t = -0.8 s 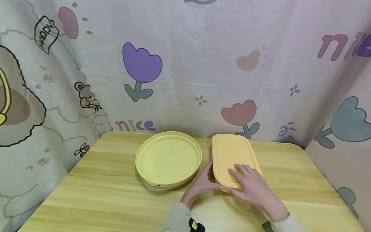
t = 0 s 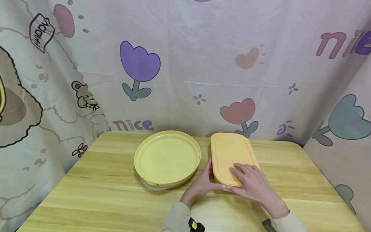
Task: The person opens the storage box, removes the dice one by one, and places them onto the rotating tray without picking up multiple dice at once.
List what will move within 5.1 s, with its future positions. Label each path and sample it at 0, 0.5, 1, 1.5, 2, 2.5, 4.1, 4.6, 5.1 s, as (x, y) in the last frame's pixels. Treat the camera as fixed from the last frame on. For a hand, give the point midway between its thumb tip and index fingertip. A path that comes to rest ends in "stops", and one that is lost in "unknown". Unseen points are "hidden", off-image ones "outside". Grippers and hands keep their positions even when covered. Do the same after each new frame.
orange rectangular box lid: (235, 159) (236, 156) (237, 157) (238, 153) (242, 148) (259, 142) (281, 165) (277, 167) (275, 167)
right hand: (226, 180) (228, 174) (235, 175) (243, 175) (248, 169) (270, 165) (298, 178) (303, 184) (291, 172)

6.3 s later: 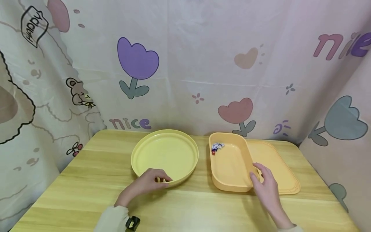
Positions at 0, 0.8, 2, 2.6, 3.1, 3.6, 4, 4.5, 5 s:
white die: (223, 146) (223, 146) (223, 146) (223, 146) (222, 146) (223, 146) (224, 139) (219, 138) (208, 145)
right hand: (250, 169) (244, 146) (222, 143) (219, 148) (219, 148) (220, 147) (220, 140) (215, 140) (203, 147)

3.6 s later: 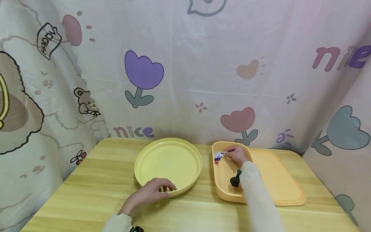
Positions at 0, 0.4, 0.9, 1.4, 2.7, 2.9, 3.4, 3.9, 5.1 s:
white die: (225, 153) (227, 147) (222, 146) (211, 152) (186, 172) (185, 172) (187, 178) stops
right hand: (223, 155) (223, 148) (218, 148) (206, 155) (181, 174) (180, 175) (181, 171) (181, 171) (204, 145)

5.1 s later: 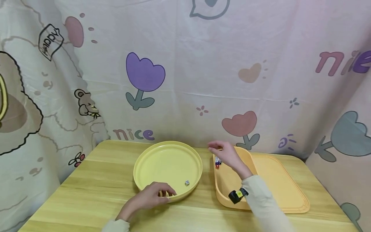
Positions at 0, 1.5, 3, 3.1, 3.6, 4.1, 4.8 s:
red die: (217, 167) (217, 167) (220, 164) (221, 163) (223, 162) (222, 153) (208, 156)
right hand: (205, 149) (217, 169) (217, 169) (218, 168) (220, 165) (219, 156) (204, 158)

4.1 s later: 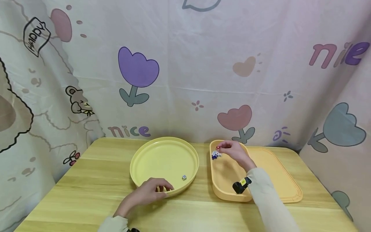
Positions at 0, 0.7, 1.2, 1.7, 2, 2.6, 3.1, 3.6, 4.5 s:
red die: (218, 148) (203, 151) (190, 163) (186, 167) stops
right hand: (214, 151) (200, 154) (186, 166) (182, 170) (181, 169) (183, 165) (183, 165) (183, 162) (207, 139)

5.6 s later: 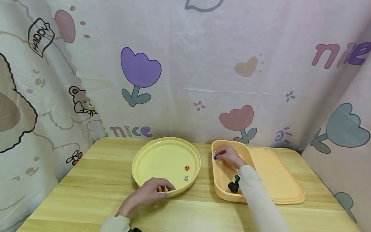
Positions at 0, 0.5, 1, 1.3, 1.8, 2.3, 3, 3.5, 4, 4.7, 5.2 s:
blue die: (215, 158) (215, 156) (215, 156) (215, 156) (215, 153) (213, 145) (201, 151) (188, 164) (187, 167) (187, 172) (187, 172)
right hand: (213, 158) (213, 159) (211, 160) (212, 160) (212, 155) (210, 148) (198, 154) (185, 167) (182, 170) (185, 166) (186, 165)

